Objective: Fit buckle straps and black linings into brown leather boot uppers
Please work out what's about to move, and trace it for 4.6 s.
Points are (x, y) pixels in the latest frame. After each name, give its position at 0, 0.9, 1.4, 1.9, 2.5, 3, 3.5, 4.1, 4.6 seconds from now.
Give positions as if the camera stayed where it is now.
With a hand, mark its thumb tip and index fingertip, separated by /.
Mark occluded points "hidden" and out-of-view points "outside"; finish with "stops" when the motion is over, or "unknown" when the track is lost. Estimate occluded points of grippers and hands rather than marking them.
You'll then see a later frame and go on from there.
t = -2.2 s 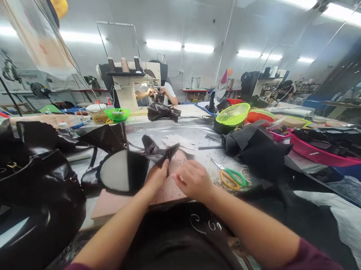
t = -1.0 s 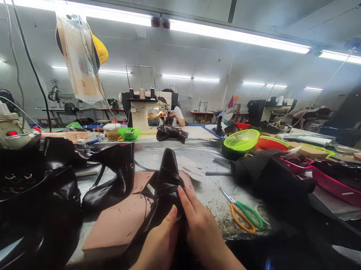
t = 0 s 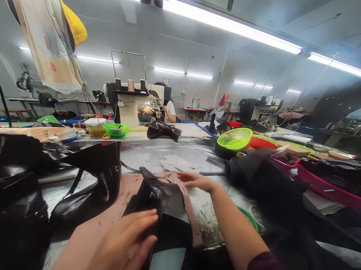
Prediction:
brown leather boot upper with buckle strap: (162, 214) (160, 215) (159, 230) (148, 240) (139, 251) (146, 246) (146, 251) (145, 268) (149, 266)
left hand: (158, 246)/(159, 224) (147, 202)/(153, 196) (139, 260)/(145, 251) (154, 219)/(158, 216) (146, 221)/(151, 224) (108, 238)/(103, 240) (86, 257)/(81, 258) (95, 268)/(104, 257) (101, 252)/(108, 249)
right hand: (185, 183)/(179, 174) (207, 174)/(203, 173) (207, 176)/(204, 177) (159, 212)/(157, 213) (150, 216)/(143, 221) (207, 199)/(211, 209) (163, 212)/(157, 225) (160, 259)/(159, 237) outside/(158, 254)

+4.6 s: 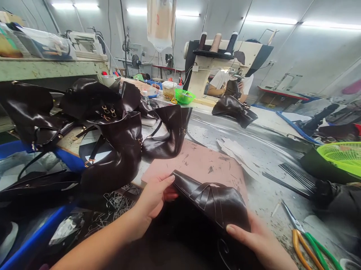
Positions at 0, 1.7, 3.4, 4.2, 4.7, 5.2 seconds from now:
brown leather boot upper with buckle strap: (214, 210) (218, 193) (227, 165) (224, 157) stops
left hand: (177, 177)/(180, 178) (229, 202)/(227, 193) (224, 162)/(220, 158) (227, 158)/(225, 167) (233, 176)/(236, 171) (226, 186)/(229, 190)
right hand: (226, 222)/(218, 206) (238, 211)/(226, 199) (258, 151)/(249, 149) (233, 166)/(233, 165) (239, 174)/(234, 167) (240, 182)/(242, 180)

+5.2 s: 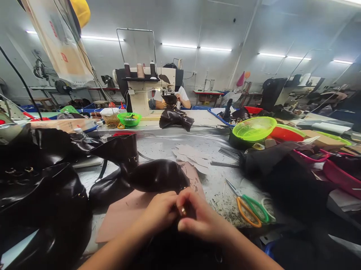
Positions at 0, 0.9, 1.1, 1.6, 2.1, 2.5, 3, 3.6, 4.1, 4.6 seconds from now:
left hand: (179, 209)/(183, 212) (183, 206)/(179, 200) (181, 206)/(178, 199) (186, 205)/(182, 207) (191, 204)/(188, 206) (190, 207)/(187, 208) (187, 214)/(186, 213) (187, 210)/(189, 214) (192, 211)/(187, 212) (188, 212)/(185, 214)
right hand: (177, 211)/(179, 208) (185, 192)/(180, 195) (184, 210)/(175, 197) (198, 212)/(195, 216) (194, 208)/(192, 208) (191, 214)/(189, 205) (192, 213)/(191, 213) (192, 210)/(192, 211) (196, 213)/(192, 211) (194, 213)/(192, 210)

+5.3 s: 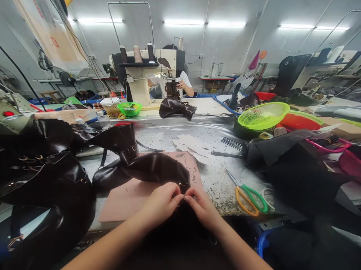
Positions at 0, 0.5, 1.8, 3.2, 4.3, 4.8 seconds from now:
brown leather boot upper with buckle strap: (166, 174) (168, 174) (169, 173) (172, 172) stops
left hand: (181, 194)/(178, 199) (183, 193)/(180, 198) (185, 192)/(182, 197) (188, 190)/(184, 194) (189, 186)/(184, 192) (187, 181)/(182, 188)
right hand: (185, 196)/(185, 200) (188, 195)/(186, 198) (190, 199)/(188, 199) (188, 207)/(188, 197) (188, 196)/(187, 200) (185, 202)/(191, 207)

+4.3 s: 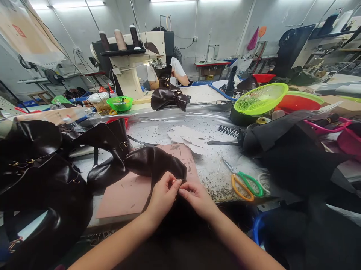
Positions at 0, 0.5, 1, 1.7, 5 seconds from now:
left hand: (180, 181)/(175, 187) (178, 176)/(173, 183) (176, 176)/(172, 182) (178, 195)/(176, 177) unknown
right hand: (179, 191)/(179, 195) (176, 197)/(183, 201) (174, 191)/(179, 205) (181, 196)/(178, 200) unknown

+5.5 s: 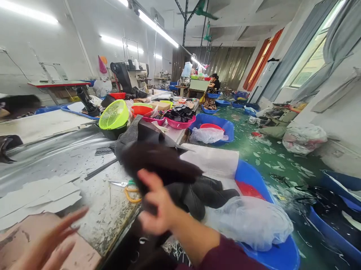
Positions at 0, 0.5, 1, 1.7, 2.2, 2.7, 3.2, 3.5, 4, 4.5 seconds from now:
stack of black lining pieces: (158, 171) outside outside (40, 263) outside outside outside outside (10, 262) hidden
right hand: (143, 221)/(147, 211) (28, 224)/(26, 188) (67, 201)/outside outside/(7, 173) outside outside/(16, 188) outside outside outside/(9, 216) unknown

